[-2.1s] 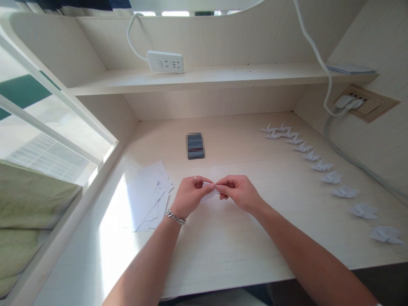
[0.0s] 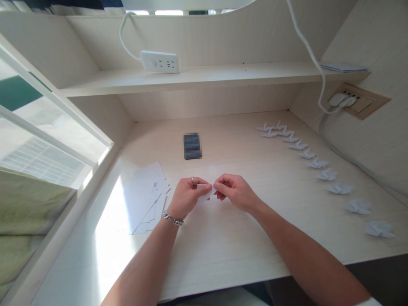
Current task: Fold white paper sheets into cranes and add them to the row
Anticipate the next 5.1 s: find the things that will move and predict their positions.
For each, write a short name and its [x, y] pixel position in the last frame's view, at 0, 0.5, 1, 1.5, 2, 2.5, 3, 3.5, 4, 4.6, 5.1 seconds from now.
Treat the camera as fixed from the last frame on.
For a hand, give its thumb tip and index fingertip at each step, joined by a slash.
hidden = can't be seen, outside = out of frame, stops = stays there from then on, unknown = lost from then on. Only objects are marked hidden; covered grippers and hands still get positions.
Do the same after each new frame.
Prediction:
small folded white paper: [208, 191] [208, 189] [210, 189] [211, 192] [206, 187] [205, 187] [212, 193] [197, 183] [204, 185] [213, 198] [219, 191]
left hand: [214, 185]/[211, 189] [211, 181]/[209, 188] [209, 177]/[207, 186] [213, 183]/[210, 188] [208, 178]/[206, 184] [207, 178]/[206, 184] [214, 184]/[212, 192] [200, 176]/[198, 182] [206, 177]/[204, 183] [214, 187]/[214, 191] [207, 190]/[211, 191]
right hand: [214, 183]/[215, 189] [213, 182]/[216, 189] [214, 181]/[217, 188] [212, 184]/[214, 190] [215, 182]/[218, 189] [216, 183]/[218, 188] [214, 187]/[215, 191] [222, 187]/[224, 190] [221, 186]/[222, 189] [215, 184]/[217, 187] [223, 179]/[225, 182]

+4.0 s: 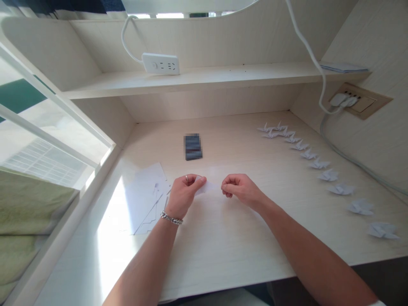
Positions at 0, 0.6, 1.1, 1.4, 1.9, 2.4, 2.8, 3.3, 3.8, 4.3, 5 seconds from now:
small folded white paper: [205, 185] [214, 199] [220, 192] [220, 199] [221, 193] [216, 184] [217, 184] [213, 177] [213, 184] [214, 180] [211, 177]
left hand: [207, 178]/[205, 183] [214, 188]/[215, 192] [208, 190]/[212, 192] [210, 192]/[211, 197] [210, 189]/[211, 194] [209, 182]/[209, 187] [213, 184]/[211, 189] [217, 185]/[215, 188] [218, 187]/[215, 185] [214, 183]/[211, 186] [217, 182]/[214, 184]
right hand: [222, 186]/[222, 190] [216, 184]/[218, 187] [224, 180]/[226, 183] [222, 183]/[224, 186] [225, 181]/[227, 184] [217, 184]/[221, 190] [217, 182]/[221, 189] [218, 182]/[217, 182] [217, 185]/[214, 185] [217, 184]/[217, 183] [218, 182]/[216, 181]

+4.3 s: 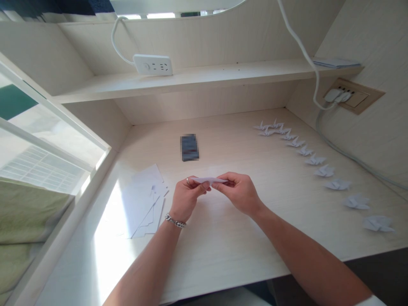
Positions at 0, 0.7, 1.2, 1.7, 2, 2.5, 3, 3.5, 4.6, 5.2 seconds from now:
small folded white paper: [209, 180] [206, 178] [204, 181] [203, 180] [203, 180] [203, 181] [203, 183] [213, 182] [218, 191] [218, 192]
left hand: [210, 183]/[207, 186] [212, 183]/[210, 184] [209, 185]/[208, 181] [206, 180]/[207, 173] [207, 180]/[205, 170] [209, 184]/[205, 170] [206, 185]/[205, 170] [211, 189]/[209, 168] [211, 187]/[211, 185] [214, 188]/[210, 189]

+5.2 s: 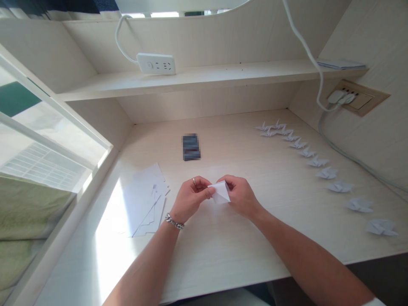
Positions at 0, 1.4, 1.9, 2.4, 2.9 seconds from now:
small folded white paper: [220, 192] [214, 182] stops
left hand: [216, 188]/[212, 189] [215, 185]/[212, 176] stops
right hand: [215, 191]/[215, 190] [217, 180]/[215, 171] [217, 180]/[213, 175] [216, 179]/[213, 177] [218, 175]/[217, 176]

